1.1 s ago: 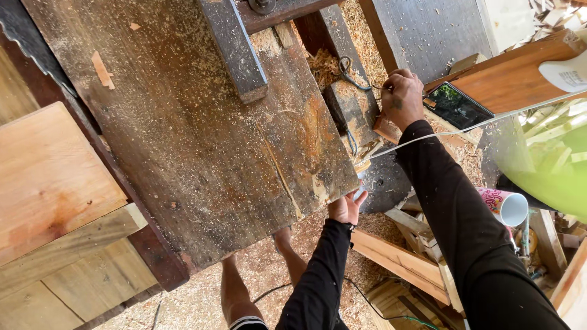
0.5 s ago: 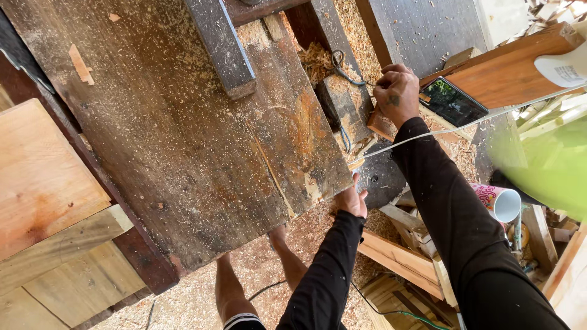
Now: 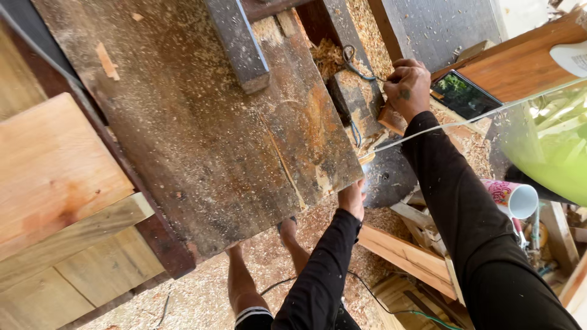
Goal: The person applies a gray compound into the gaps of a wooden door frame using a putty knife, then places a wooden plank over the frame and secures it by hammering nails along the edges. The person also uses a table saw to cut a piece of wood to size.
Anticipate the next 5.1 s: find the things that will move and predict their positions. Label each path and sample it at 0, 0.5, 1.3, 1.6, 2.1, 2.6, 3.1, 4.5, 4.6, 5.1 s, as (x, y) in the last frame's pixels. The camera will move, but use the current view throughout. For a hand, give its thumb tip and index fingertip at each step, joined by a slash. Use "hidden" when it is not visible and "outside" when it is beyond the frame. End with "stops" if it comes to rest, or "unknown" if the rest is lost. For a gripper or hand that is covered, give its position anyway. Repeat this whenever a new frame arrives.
wide pinkish wooden plank: (44, 179) (44, 179) (55, 182) (58, 184) (57, 188) (52, 187) (65, 187) (50, 154) (46, 150) (36, 137)
wooden sliding saw sled with long fence: (78, 257) (78, 257) (78, 257) (78, 257) (78, 257) (78, 257) outside outside outside outside
left hand: (350, 175)/(353, 171) (318, 307)/(320, 317) outside outside outside outside outside outside outside outside
right hand: (392, 80)/(387, 77) (402, 101)/(399, 97) (96, 186)/(120, 176) (116, 187)/(131, 180) (123, 181)/(135, 178) (120, 180)/(130, 174) outside outside outside outside

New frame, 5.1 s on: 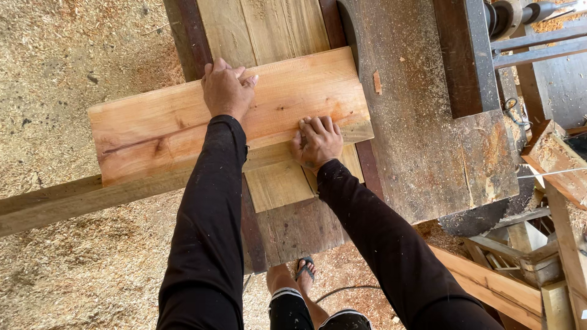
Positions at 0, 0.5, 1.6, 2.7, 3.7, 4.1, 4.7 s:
wide pinkish wooden plank: (227, 116) (219, 95) (243, 170) outside outside outside outside
wooden sliding saw sled with long fence: (271, 37) (268, 17) (261, 69) hidden hidden hidden hidden
left hand: (256, 79)/(243, 72) (250, 58)/(237, 51) (275, 134)/(249, 127) outside outside outside outside
right hand: (300, 132)/(302, 121) (294, 110)/(295, 101) (314, 192)/(315, 178) outside outside outside outside

